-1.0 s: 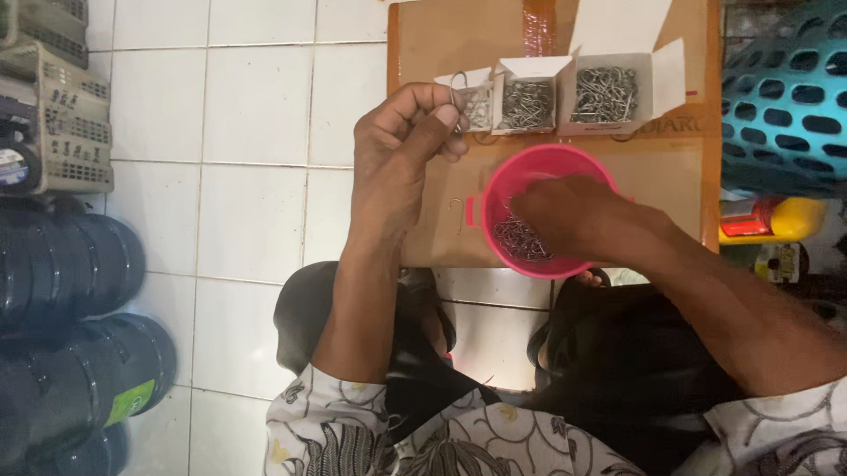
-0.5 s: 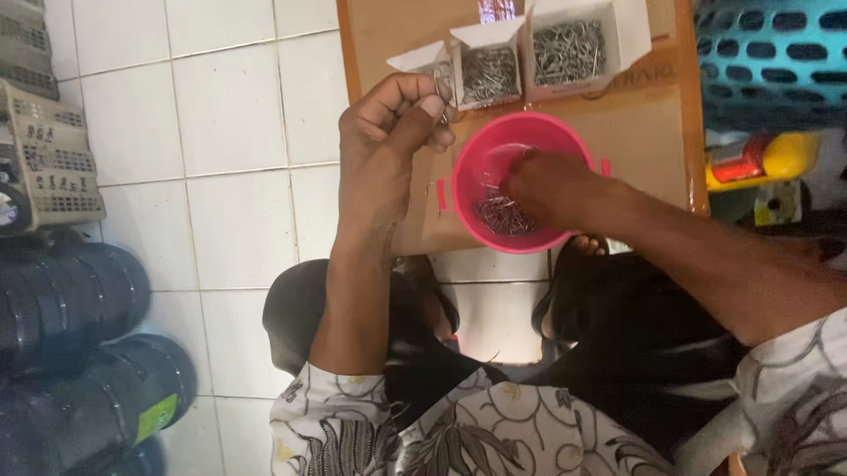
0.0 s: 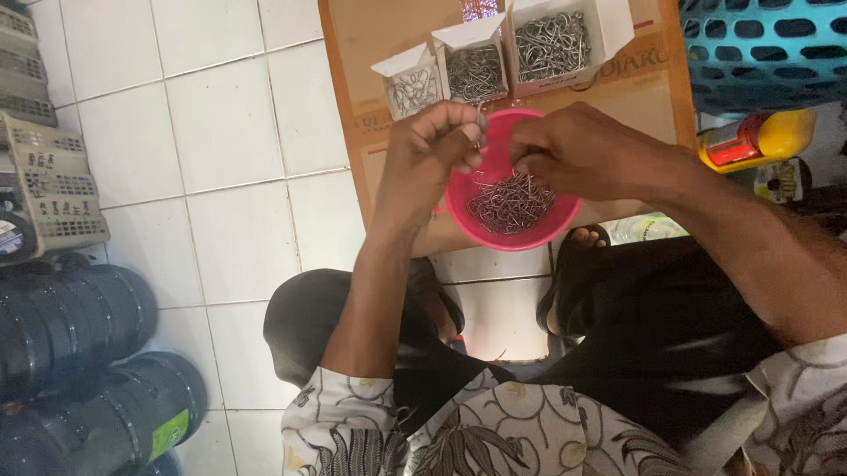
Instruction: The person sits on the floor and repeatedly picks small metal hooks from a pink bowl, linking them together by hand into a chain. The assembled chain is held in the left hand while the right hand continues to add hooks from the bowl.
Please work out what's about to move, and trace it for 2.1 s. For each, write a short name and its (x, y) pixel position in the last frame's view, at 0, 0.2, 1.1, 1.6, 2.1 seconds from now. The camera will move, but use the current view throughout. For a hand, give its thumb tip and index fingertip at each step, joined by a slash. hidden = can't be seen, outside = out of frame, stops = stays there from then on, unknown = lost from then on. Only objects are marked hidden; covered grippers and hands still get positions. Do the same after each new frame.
small bunch of metal hooks: (480, 127) (505, 138) (514, 138) (513, 135) (432, 86)
single metal hook: (525, 177) (529, 156) (521, 134) (521, 132) hidden
left hand: (475, 131)/(483, 124) (496, 141)/(505, 149) (506, 142)/(515, 148) (502, 137)/(515, 141) (427, 99)/(433, 97)
right hand: (532, 164)/(512, 167) (530, 143)/(533, 154) (535, 123)/(543, 132) (532, 120)/(540, 128) (497, 60)/(500, 57)

